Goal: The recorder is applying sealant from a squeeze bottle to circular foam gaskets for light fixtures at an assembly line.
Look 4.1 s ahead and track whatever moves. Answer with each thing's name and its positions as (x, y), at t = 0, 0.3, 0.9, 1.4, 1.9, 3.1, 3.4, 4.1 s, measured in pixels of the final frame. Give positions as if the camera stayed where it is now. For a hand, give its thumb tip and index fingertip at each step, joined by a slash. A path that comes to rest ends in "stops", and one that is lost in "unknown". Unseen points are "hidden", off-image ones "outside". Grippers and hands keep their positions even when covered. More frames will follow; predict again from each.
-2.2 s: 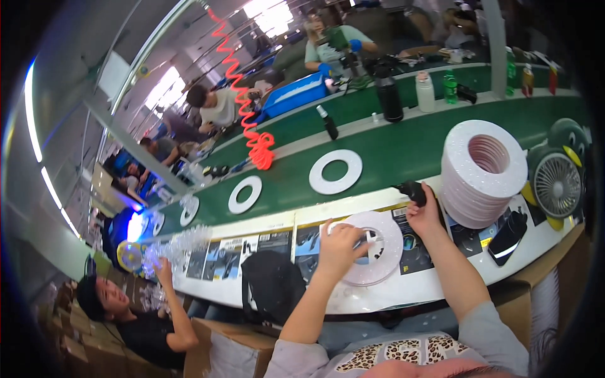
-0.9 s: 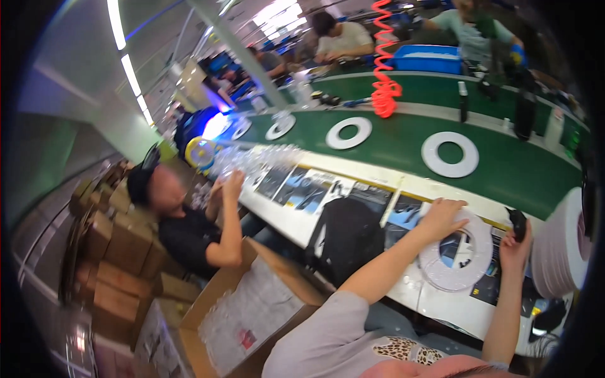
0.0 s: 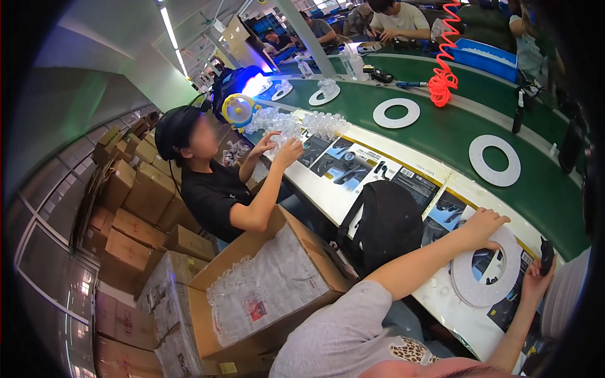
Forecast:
black squeeze bottle: (546, 256) (547, 257) (546, 257) (546, 256) (549, 256) (553, 246) (549, 237) (544, 258)
left hand: (495, 251)/(506, 220) (494, 250)/(506, 220) (493, 251)/(505, 223) (494, 248)/(505, 221) (497, 247)/(506, 219) (505, 223)/(511, 201) (493, 230)/(498, 210) (491, 222)/(494, 211)
right hand: (552, 258)/(548, 253) (552, 259)/(548, 251) (552, 258)/(548, 252) (553, 256)/(547, 252) (556, 256)/(548, 256) (557, 241)/(552, 238) (556, 239)/(551, 238) (554, 256)/(546, 253)

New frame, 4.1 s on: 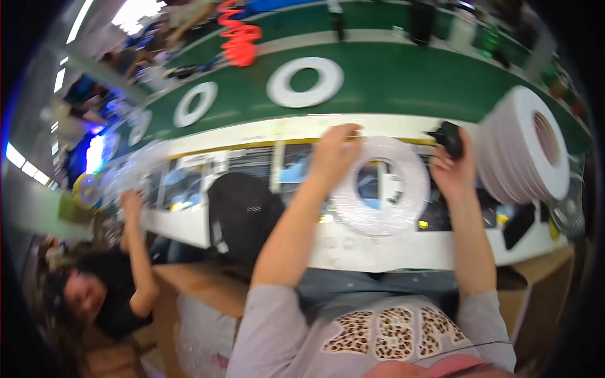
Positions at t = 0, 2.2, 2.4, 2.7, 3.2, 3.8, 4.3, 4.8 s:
black squeeze bottle: (449, 139) (440, 153) (442, 153) (451, 149) (449, 147) (447, 147) (452, 148) (452, 149)
left hand: (359, 142)/(357, 130) (369, 151)/(367, 134) stops
right hand: (461, 129)/(449, 133) (429, 150)/(433, 149) (431, 149)/(434, 148) (442, 142)/(445, 143) (441, 141)/(443, 143) (438, 142)/(441, 145) (442, 143)/(446, 145) (444, 143)/(446, 146)

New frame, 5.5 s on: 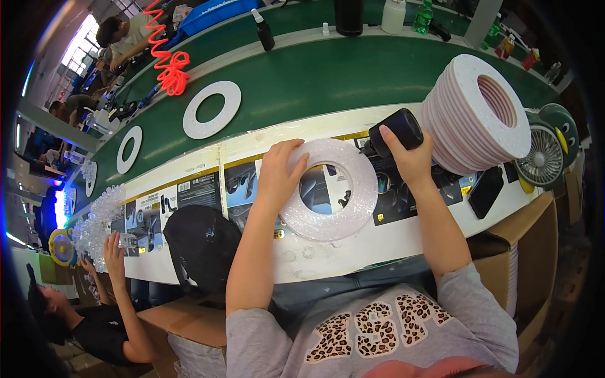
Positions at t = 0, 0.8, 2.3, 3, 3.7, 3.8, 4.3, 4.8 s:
black squeeze bottle: (393, 134) (395, 123) (382, 147) (380, 149) (381, 149) (381, 149) (396, 135) (396, 123)
left hand: (306, 158)/(300, 143) (319, 160)/(303, 136) (307, 167)/(295, 139) (305, 167)/(293, 140) (306, 169)/(293, 141) (307, 168)/(294, 140) (312, 164)/(297, 137) (307, 163)/(294, 138)
right hand: (381, 130)/(386, 133) (407, 117)/(401, 106) (369, 148)/(373, 142) (365, 150)/(370, 144) (366, 150)/(372, 145) (366, 150)/(372, 144) (393, 127)/(396, 117) (405, 115)/(402, 108)

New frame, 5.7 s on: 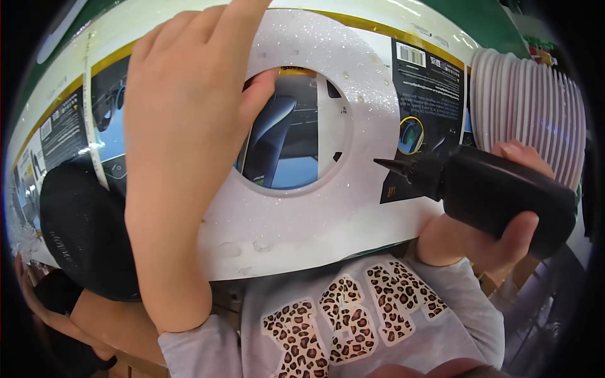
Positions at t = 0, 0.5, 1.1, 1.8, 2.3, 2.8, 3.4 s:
black squeeze bottle: (492, 194) (487, 199) (474, 187) (485, 172) (465, 233) (447, 243) (441, 237)
white glittery ring gasket: (288, 128) (292, 133) (273, 134) (283, 138) (290, 131) stops
left hand: (253, 76)/outside (264, 50)/outside (257, 73)/outside (267, 75)/outside (263, 75)/outside (258, 92)/(261, 26) (268, 101)/(265, 43)
right hand: (523, 209)/(497, 138) (517, 247)/(503, 150) (516, 212)/(491, 125) (508, 184)/(497, 137) (434, 257)/(454, 183) (410, 292)/(439, 198) (424, 311)/(438, 201)

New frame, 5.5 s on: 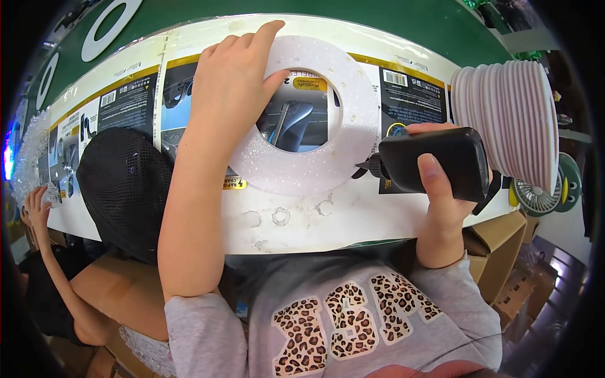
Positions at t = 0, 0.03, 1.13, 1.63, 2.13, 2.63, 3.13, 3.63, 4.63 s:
black squeeze bottle: (430, 163) (429, 163) (456, 143) (444, 125) (441, 125) (452, 117) (441, 105) (427, 87) (427, 72)
white glittery ring gasket: (299, 112) (298, 112) (301, 112) (303, 110) (301, 113) (302, 111) (300, 109) (303, 113) (316, 109)
left hand: (282, 71)/(278, 28) (282, 70)/(279, 26) (283, 72)/(279, 28) (281, 72)/(277, 26) (279, 75)/(275, 28) (280, 74)/(276, 27) (279, 71)/(276, 24) (288, 74)/(280, 28) (308, 71)/(302, 30)
right hand: (411, 159)/(415, 134) (411, 159)/(415, 134) (455, 128)/(454, 113) (432, 113)/(429, 100) (428, 114)/(425, 99) (446, 102)/(439, 94) (434, 90)/(427, 87) (445, 72)/(436, 69) (441, 61)/(429, 68)

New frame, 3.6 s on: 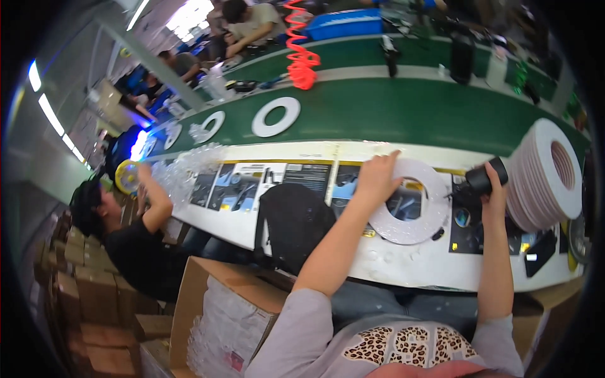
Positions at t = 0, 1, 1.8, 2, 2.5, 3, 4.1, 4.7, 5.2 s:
black squeeze bottle: (482, 180) (485, 169) (487, 165) (489, 171) (477, 173) (463, 189) (461, 188) (461, 187) (453, 193)
white glittery ring gasket: (407, 200) (415, 199) (427, 208) (428, 216) stops
left hand: (402, 179)/(397, 150) (413, 178)/(409, 151) (419, 189)/(411, 161) (423, 192)/(419, 166) (397, 160)/(389, 164) (390, 165)/(391, 154) (394, 168)/(393, 156) stops
right hand: (490, 165)/(487, 165) (493, 157)/(486, 166) (497, 157)/(489, 169) (504, 161)/(488, 162) (488, 168)/(477, 169) (461, 187)/(460, 187) (457, 189)/(456, 182) (457, 188)/(457, 185) (449, 193)/(450, 182)

